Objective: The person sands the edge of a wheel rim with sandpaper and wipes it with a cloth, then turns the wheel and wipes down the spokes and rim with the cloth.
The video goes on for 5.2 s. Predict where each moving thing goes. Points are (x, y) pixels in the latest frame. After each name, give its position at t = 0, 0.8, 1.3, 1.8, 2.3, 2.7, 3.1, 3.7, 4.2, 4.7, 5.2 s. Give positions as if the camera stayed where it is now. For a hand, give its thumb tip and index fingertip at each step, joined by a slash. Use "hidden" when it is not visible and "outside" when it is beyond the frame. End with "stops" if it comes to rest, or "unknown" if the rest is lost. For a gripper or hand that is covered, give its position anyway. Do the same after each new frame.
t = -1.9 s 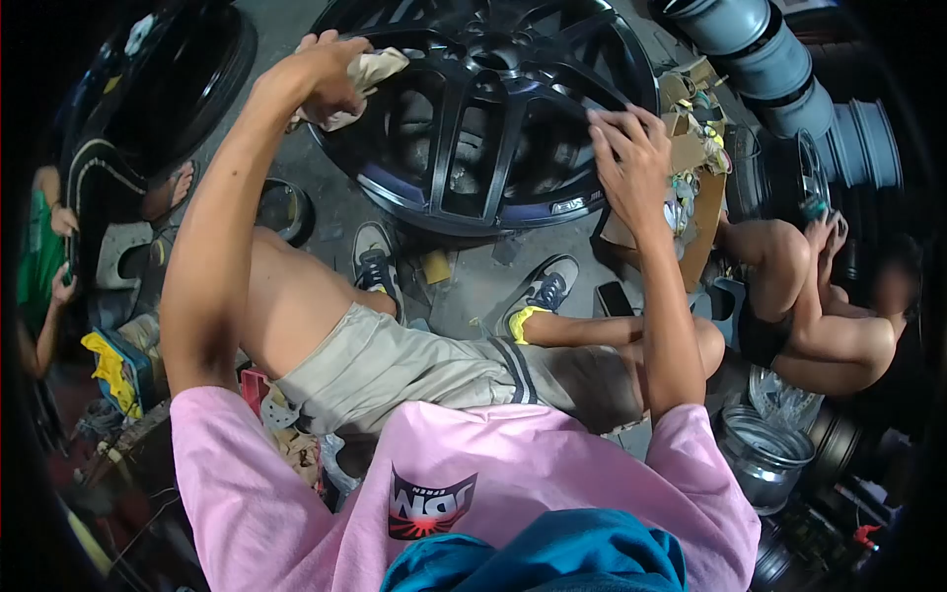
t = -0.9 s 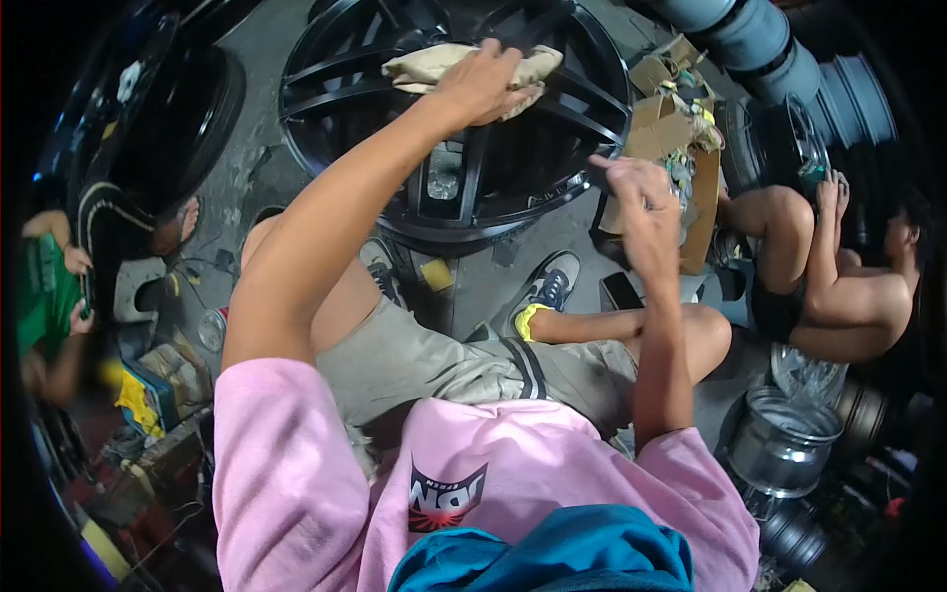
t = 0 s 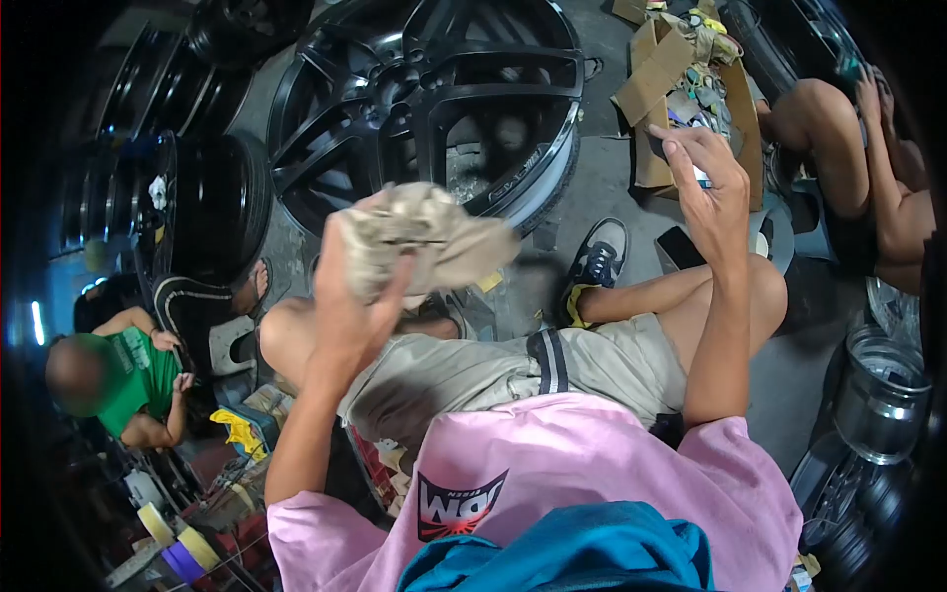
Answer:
beige cloth: (422, 241) (478, 241) (406, 243) (570, 112) (453, 213) (371, 100) (383, 108) stops
small piece of sandpaper: (658, 135) (650, 151) (661, 140) (672, 135) (673, 148) (671, 148) (647, 154) (643, 157) (643, 163) (638, 165) (635, 169)
left hand: (415, 258)/(391, 206) (463, 267)/(485, 231) (416, 280)/(441, 213) (583, 123)/(594, 94) (414, 241)/(445, 201) (431, 116)/(406, 86) (502, 160)/(490, 166) (576, 113)/(546, 134) (557, 154)/(523, 159) (580, 117)/(544, 142) (552, 152)/(511, 158)
right hand: (670, 144)/(660, 133) (663, 157)/(658, 151) (670, 148)/(662, 139) (680, 143)/(678, 138) (686, 149)/(681, 141) (679, 154)/(676, 147) (658, 159)/(657, 154) (652, 161)/(653, 158) (650, 168)/(651, 165) (644, 169)/(646, 166) (641, 172)/(642, 170)

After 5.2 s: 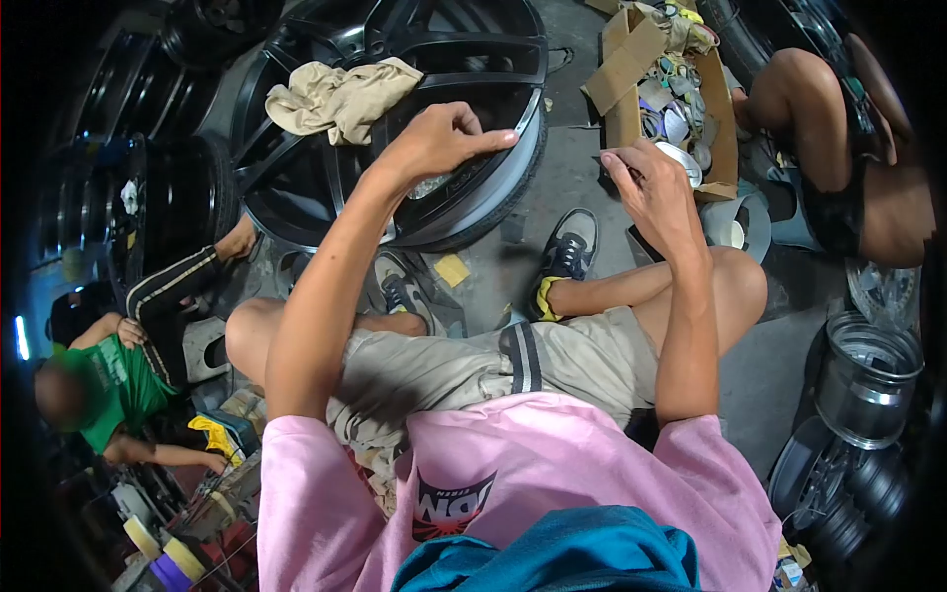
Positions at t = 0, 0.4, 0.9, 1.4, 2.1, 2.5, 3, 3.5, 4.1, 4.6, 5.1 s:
small piece of sandpaper: (602, 155) (599, 159) (571, 142) (486, 158) (418, 227) (452, 200) (461, 258) (423, 247) (441, 261) (426, 232) (404, 237)
left hand: (514, 140)/(472, 148) (434, 214)/(387, 203) (359, 206)/(325, 216) (263, 151)/(250, 175) (252, 172)/(249, 192) (255, 174)/(253, 193) (270, 173)/(264, 193) (266, 179)/(262, 199) (263, 179)/(259, 202) (266, 183)/(262, 204) (267, 187)/(266, 203)
right hand: (608, 159)/(610, 156) (604, 163)/(606, 160) (581, 160)/(574, 144) (516, 193)/(483, 164) (448, 247)/(418, 226) (478, 212)/(453, 200) (461, 265)/(463, 256) (417, 253)/(420, 243) (430, 263)/(440, 255) (413, 241)/(426, 227) (395, 240)/(406, 237)

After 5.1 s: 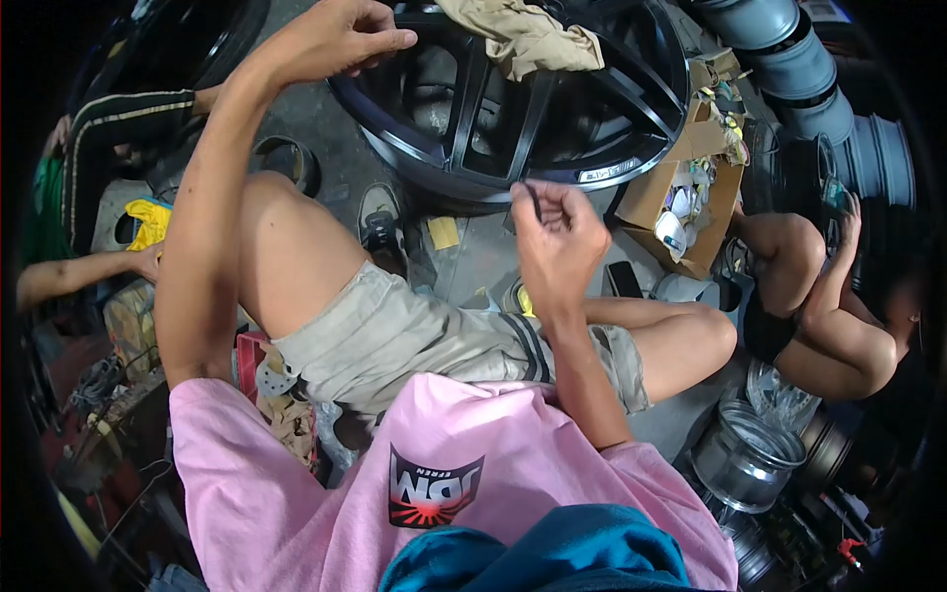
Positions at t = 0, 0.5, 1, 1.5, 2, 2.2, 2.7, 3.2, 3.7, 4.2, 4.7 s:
beige cloth: (521, 34) (521, 34) (522, 24) (498, 149) (552, 131) (599, 118) (523, 107) (545, 48) (517, 42) stops
small piece of sandpaper: (528, 194) (528, 181) (629, 197) (663, 211) (689, 217) (706, 230) (692, 227) (675, 220) (662, 212) (670, 215) (680, 203)
left hand: (405, 43)/(376, 59) (433, 45)/(396, 50) (556, 69)/(544, 23) (506, 234)/(530, 208) (614, 197)/(653, 172) (686, 145)/(695, 132) (532, 128)/(565, 90) (593, 87)/(594, 57) (772, 510)/(783, 489) (621, 205)/(647, 177) (650, 181)/(666, 159)
right hand: (520, 191)/(528, 194) (522, 177)/(533, 179) (628, 204)/(633, 189) (664, 215)/(670, 202) (688, 222)/(695, 210) (703, 234)/(709, 224) (689, 229)/(694, 218) (673, 224)/(677, 213) (659, 219)/(663, 206) (669, 222)/(672, 211) (676, 215)/(683, 202)

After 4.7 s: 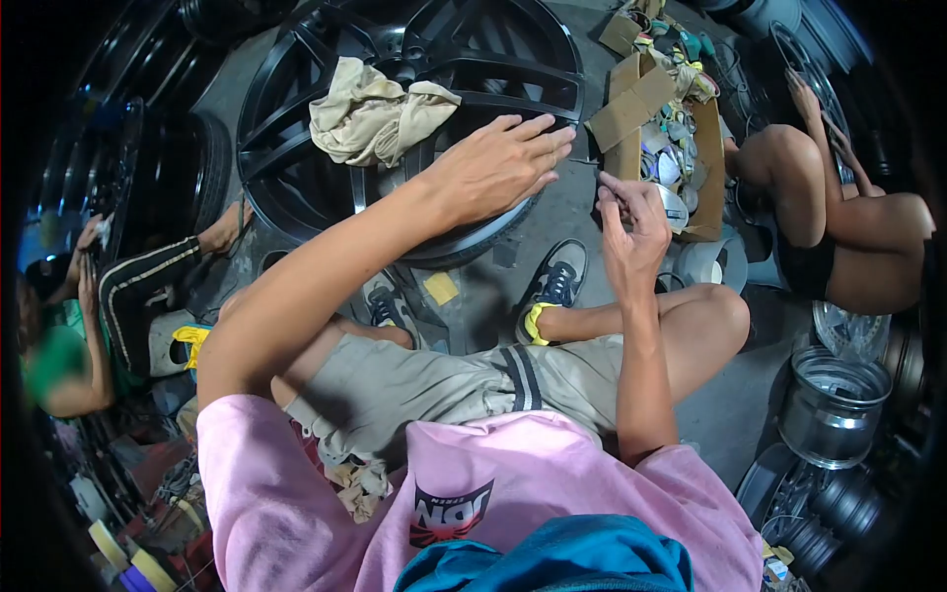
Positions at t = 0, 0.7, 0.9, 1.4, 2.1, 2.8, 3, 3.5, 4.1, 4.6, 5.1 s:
small piece of sandpaper: (604, 181) (562, 139) (563, 137) (567, 130) (562, 135) (557, 143) (570, 124) (619, 148) (633, 156) stops
left hand: (552, 176)/(565, 143) (484, 242)/(496, 186) (493, 226)/(493, 171) (508, 217)/(500, 173) (512, 213)/(510, 162) (506, 231)/(494, 172) (500, 247)/(487, 184) (551, 147)/(516, 163) (577, 118)/(541, 157) (575, 150)/(537, 161) (548, 181)/(496, 159)
right hand: (605, 195)/(606, 177) (581, 171)/(561, 140) (583, 172)/(564, 140) (581, 165)/(567, 136) (577, 165)/(565, 139) (574, 176)/(560, 146) (584, 154)/(572, 125) (631, 170)/(624, 149) (644, 172)/(643, 156) stops

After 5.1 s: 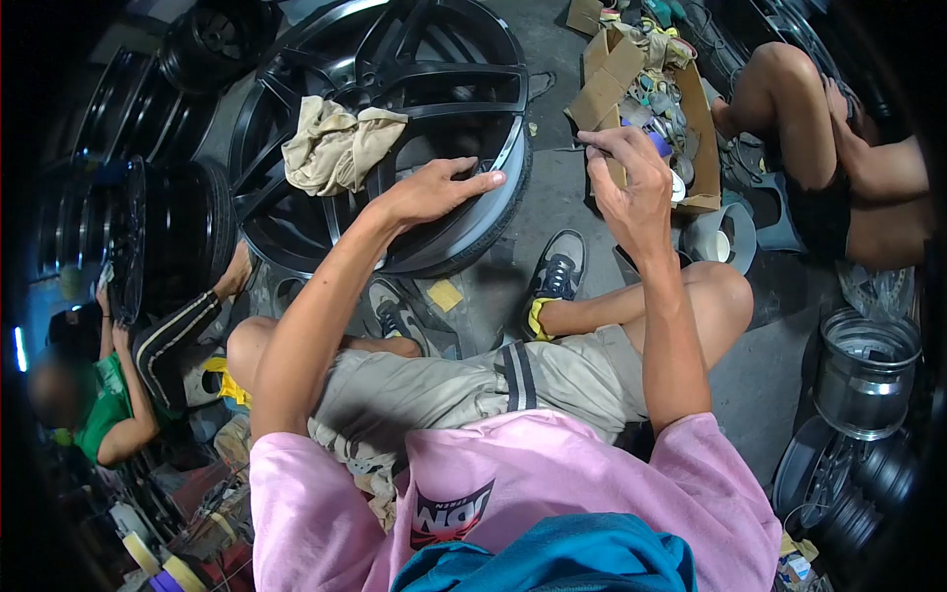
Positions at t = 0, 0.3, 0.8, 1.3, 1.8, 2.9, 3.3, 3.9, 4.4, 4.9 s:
small piece of sandpaper: (583, 142) (585, 144) (583, 148) (575, 148) (579, 148) (549, 168) (543, 172) (532, 173) (529, 146) (500, 150)
left hand: (502, 180)/(461, 165) (470, 219)/(456, 155) (479, 213)/(498, 160) (495, 162)/(515, 118) (488, 181)/(510, 130) (134, 411)/(255, 577) (147, 360)/(245, 475) (143, 343)/(219, 441) (140, 330)/(203, 420) (124, 346)/(193, 341)
right hand: (597, 154)/(590, 140) (598, 155)/(591, 136) (590, 153)/(597, 142) (583, 157)/(588, 145) (586, 155)/(594, 146) (559, 177)/(564, 167) (554, 181)/(557, 169) (543, 180)/(544, 169) (540, 156)/(533, 142) (528, 166)/(501, 147)

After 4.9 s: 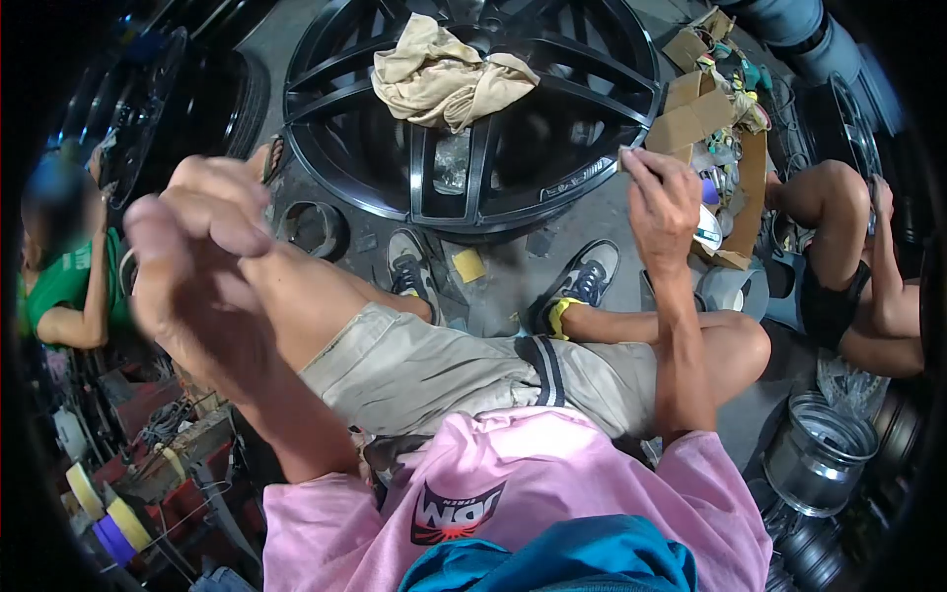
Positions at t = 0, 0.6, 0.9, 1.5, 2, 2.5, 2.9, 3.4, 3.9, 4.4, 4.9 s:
small piece of sandpaper: (623, 154) (529, 220) (531, 217) (549, 210) (535, 212) (473, 229) (476, 229) (526, 223) (411, 230) (435, 239) (587, 181)
black twin-spoke wheel rim: (471, 95) (471, 95) (471, 95) (471, 95) (471, 95) (471, 95) (471, 95) (471, 95) (471, 95) (471, 95) (465, 75)
left hand: (120, 231)/(243, 250) (348, 35)/(323, 62) (322, 44)/(309, 81) (328, 35)/(317, 72) (326, 35)/(318, 67) (323, 45)/(313, 74) (315, 54)/(307, 81) (272, 95)/(269, 118) (302, 138)/(294, 154) (322, 174)/(312, 186) (286, 97)/(272, 110)
right hand: (639, 179)/(630, 153) (560, 234)/(544, 206) (554, 233)/(540, 207) (558, 227)/(545, 206) (551, 235)/(531, 211) (495, 251)/(475, 232) (502, 250)/(479, 229) (545, 246)/(522, 219) (435, 255)/(416, 229) (457, 263)/(442, 239) (593, 204)/(596, 176)

